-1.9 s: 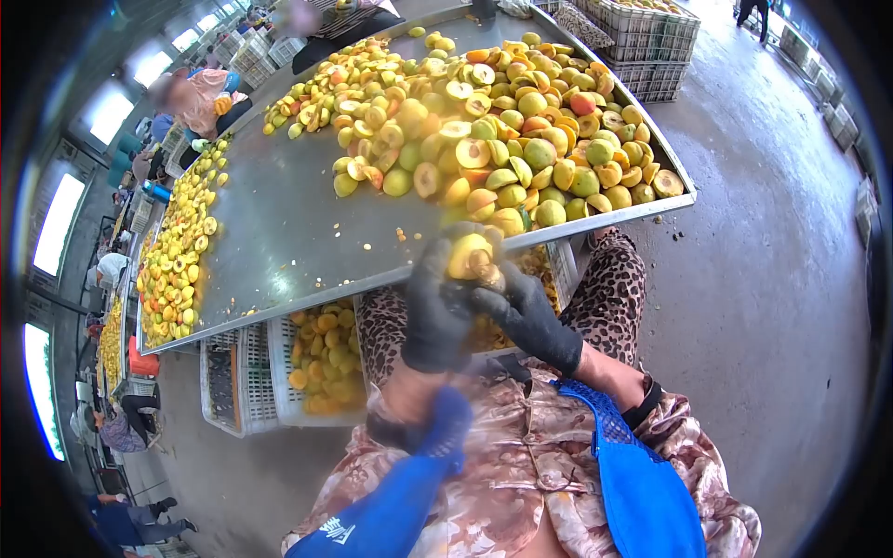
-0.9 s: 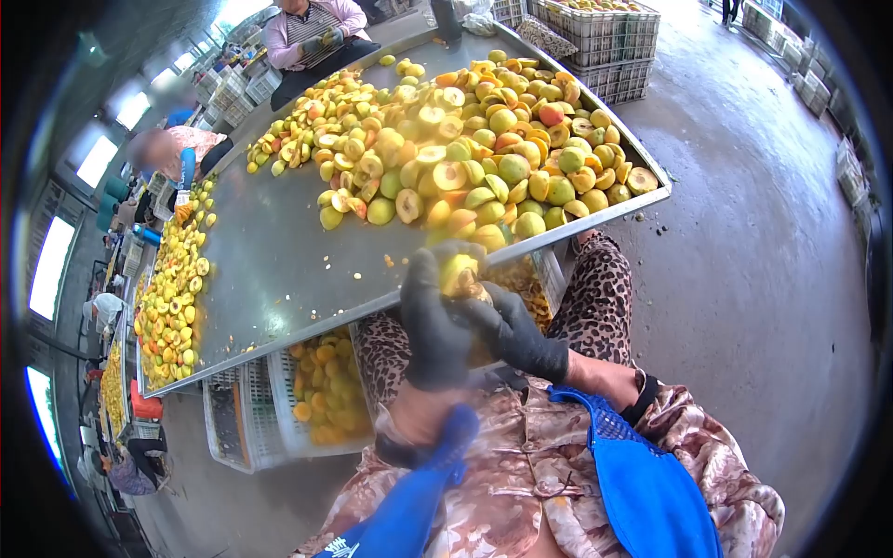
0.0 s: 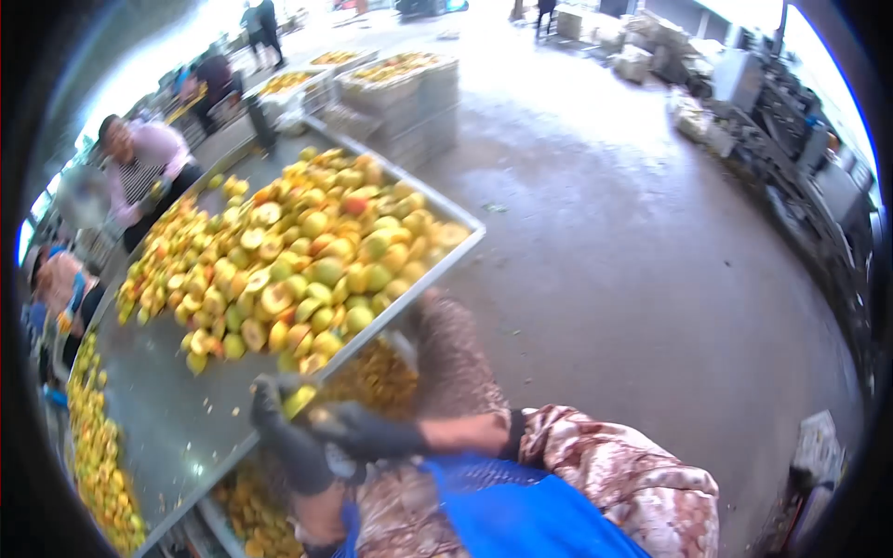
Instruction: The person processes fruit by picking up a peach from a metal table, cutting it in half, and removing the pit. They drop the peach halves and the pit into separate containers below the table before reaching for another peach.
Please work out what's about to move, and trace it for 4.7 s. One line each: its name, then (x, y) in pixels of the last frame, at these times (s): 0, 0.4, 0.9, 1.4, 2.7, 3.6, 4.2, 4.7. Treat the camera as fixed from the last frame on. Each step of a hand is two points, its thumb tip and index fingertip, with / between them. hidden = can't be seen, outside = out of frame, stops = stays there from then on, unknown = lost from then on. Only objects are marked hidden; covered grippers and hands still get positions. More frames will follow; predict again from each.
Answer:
small pitting knife: (320, 416) (310, 423) (310, 444) (357, 437) (322, 403) (328, 409) (324, 413) (333, 397)
yellow-green peach half: (299, 400) (298, 412) (288, 436) hidden hidden hidden hidden hidden
yellow peach half: hidden hidden hidden hidden (290, 389) (312, 397) (313, 393) (323, 380)
left hand: (256, 383)/(291, 391) (262, 397)/(292, 401) (260, 408)/(285, 423) (211, 426)/(199, 417) (267, 397)/(278, 369) (274, 405)/(287, 388) (274, 382)/(289, 378) (275, 356)/(309, 365)
right hand: (314, 427)/(310, 429) (306, 436)/(301, 431) (307, 463)/(312, 459) (374, 459)/(371, 448) (331, 418)/(339, 404) (326, 423)/(322, 403) (320, 427)/(312, 411) (332, 413)/(319, 396)

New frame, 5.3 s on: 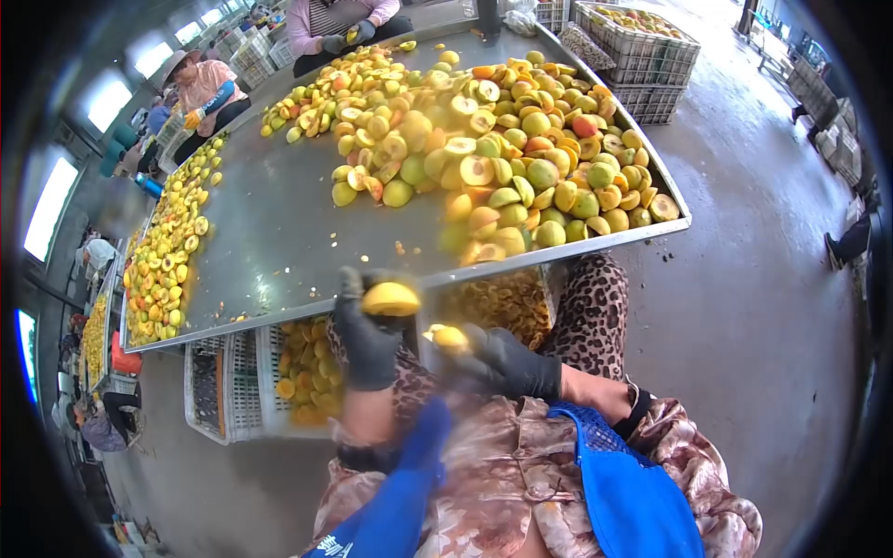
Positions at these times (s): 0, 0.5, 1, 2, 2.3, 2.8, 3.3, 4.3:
small pitting knife: (444, 339) (477, 349) (477, 352) (478, 277) (475, 294) (469, 299) (505, 188) (537, 83)
yellow peach half: hidden hidden hidden (461, 263) (463, 273) (465, 271) (483, 339) hidden
pile of peach halves: (502, 156) (502, 156) (502, 156) (502, 156) (502, 156) (502, 156) (502, 156) (492, 172)
left hand: (345, 274)/(380, 279) (409, 188)/(397, 173) (435, 227)/(441, 203) (421, 245)/(461, 230) (430, 249)/(469, 254) (446, 248)/(467, 255) (486, 321)/(494, 305) (428, 100)/(419, 84)
right hand: (456, 366)/(451, 343) (474, 375)/(482, 360) (478, 369)/(485, 359) (468, 296)/(483, 283) (468, 313)/(476, 293) (463, 311)/(454, 307) (471, 368)/(451, 333) (539, 90)/(531, 82)

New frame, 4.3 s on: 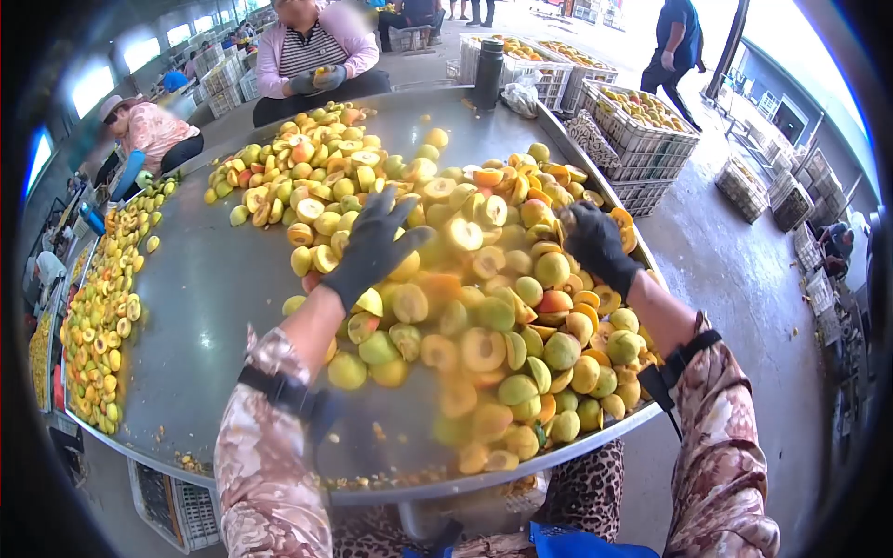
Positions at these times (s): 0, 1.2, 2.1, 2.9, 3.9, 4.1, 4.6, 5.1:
small pitting knife: (568, 219) hidden (533, 210) hidden hidden hidden (581, 417) (539, 521)
pile of peach halves: (474, 293) (459, 322) (438, 324) (464, 305) (471, 319) (488, 298) (466, 297) (466, 297)
yellow peach half: hidden hidden hidden hidden hidden hidden (403, 432) (520, 518)
left hand: (424, 233)/(411, 200) (432, 324)/(418, 279) (356, 247)/(346, 226) (404, 316)/(404, 311) (381, 311)/(376, 277) (389, 307)/(384, 284) (352, 436)/(376, 411) (520, 532)/(507, 491)
right hand: (569, 229)/(560, 216) (503, 297)/(507, 293) (524, 221)/(535, 216) (557, 306)/(564, 288) (567, 378)/(585, 363) (580, 377)/(593, 355) (564, 433)/(563, 414) (528, 538)/(522, 522)

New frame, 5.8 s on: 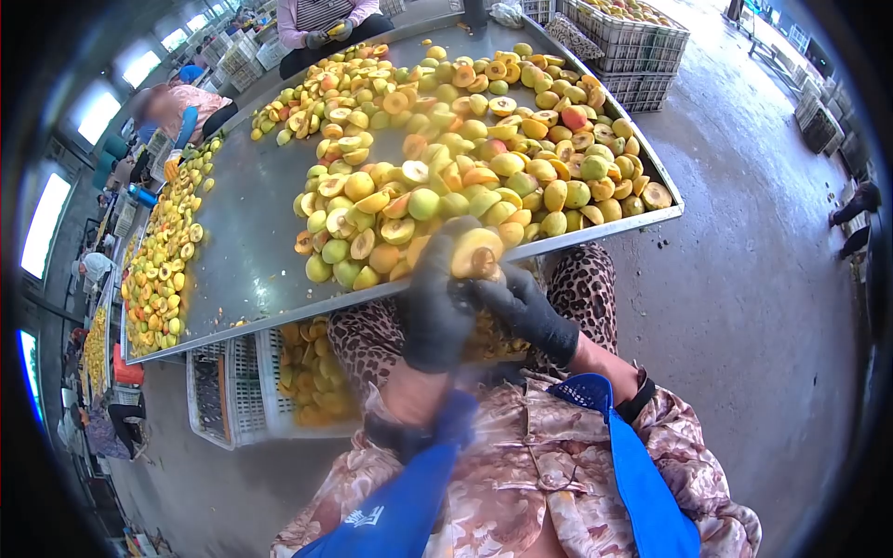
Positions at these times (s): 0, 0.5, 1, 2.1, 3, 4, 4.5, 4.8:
small pitting knife: (490, 269) (496, 267) (486, 274) hidden (419, 292) (472, 303) (419, 351) (452, 322)
yellow peach half: (476, 255) (490, 244) (475, 256) hidden hidden hidden hidden hidden
yellow peach half: hidden hidden hidden hidden (372, 237) (469, 275) (363, 323) hidden
left hand: (447, 245)/(468, 225) (458, 231)/(491, 226) (439, 232)/(475, 230) (272, 303)/(276, 301) (361, 242)/(369, 215) (444, 243)/(473, 258) (307, 306)/(352, 314) (267, 277)/(277, 271)
right hand: (477, 288)/(469, 285) (483, 284)/(474, 277) (462, 281)/(471, 272) (492, 354)/(496, 344) (408, 307)/(405, 297) (445, 320)/(444, 308) (411, 364)/(418, 364) (488, 345)/(490, 344)

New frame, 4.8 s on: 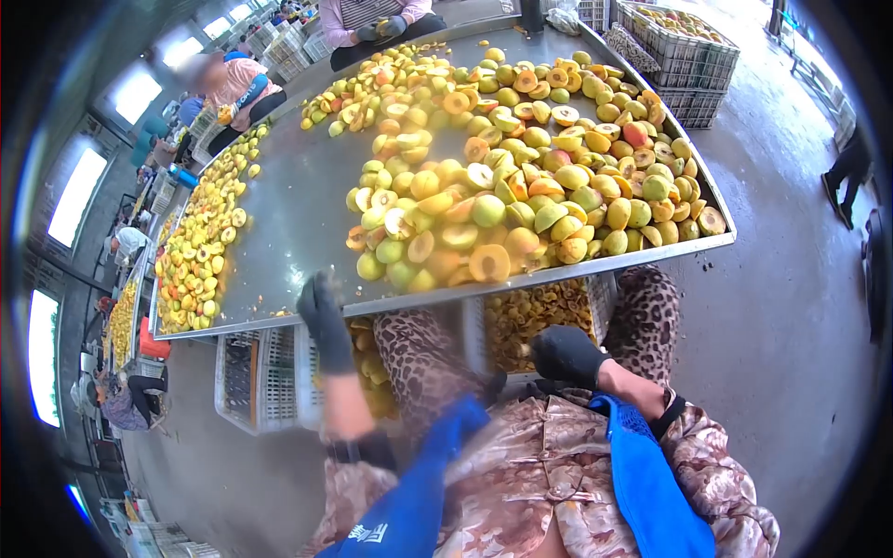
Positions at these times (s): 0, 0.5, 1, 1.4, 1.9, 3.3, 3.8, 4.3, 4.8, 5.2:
small pitting knife: (517, 337) (578, 289) (559, 287) (562, 302) (550, 321) (550, 351) (545, 331) (526, 344) (512, 353) (523, 344)
yellow peach half: hidden (470, 220) (520, 275) (554, 282) (549, 304) (564, 338) (553, 308) (589, 366) (425, 351) hidden
left hand: (320, 272)/(330, 267) (466, 233)/(464, 213) (495, 273)/(516, 255) (541, 289)/(550, 258) (520, 285)/(550, 282) (550, 294)/(571, 320) (521, 277)/(548, 288) (603, 346)/(596, 346) (384, 328)/(418, 334) (487, 280)/(485, 235)
right hand: (541, 359)/(542, 359) (547, 309)/(542, 309) (547, 302)/(547, 284) (537, 317)/(541, 317) (527, 327)/(529, 321) (542, 375)/(522, 341) (518, 341)/(513, 322) (563, 386)/(552, 378) (543, 344)/(547, 347) (553, 362)/(558, 361)

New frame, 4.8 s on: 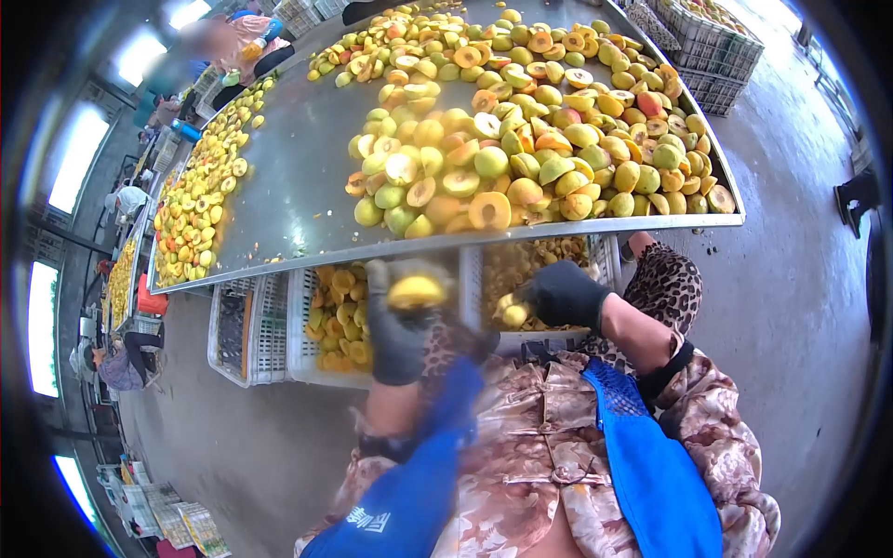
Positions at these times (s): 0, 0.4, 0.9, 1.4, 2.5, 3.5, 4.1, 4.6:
small pitting knife: (508, 307) (519, 297) (539, 278) (560, 284) (551, 278) (575, 303) (546, 300) (518, 298)
orange peach half: (490, 212) (488, 212) (489, 233) (525, 241) (557, 247) (593, 287) (604, 289) (531, 270)
left hand: (374, 266)/(410, 274) (486, 226)/(487, 179) (492, 237)/(491, 208) (488, 223)/(525, 211) (541, 220)/(560, 232) (591, 247)/(598, 265) (616, 261)/(610, 259) (513, 221)/(547, 252)
right hand: (540, 300)/(544, 305) (549, 322)/(554, 321) (517, 280)/(525, 256) (541, 301)/(545, 289) (522, 296)/(517, 282) (532, 307)/(534, 271) (535, 307)/(534, 270) (495, 295)/(487, 256)

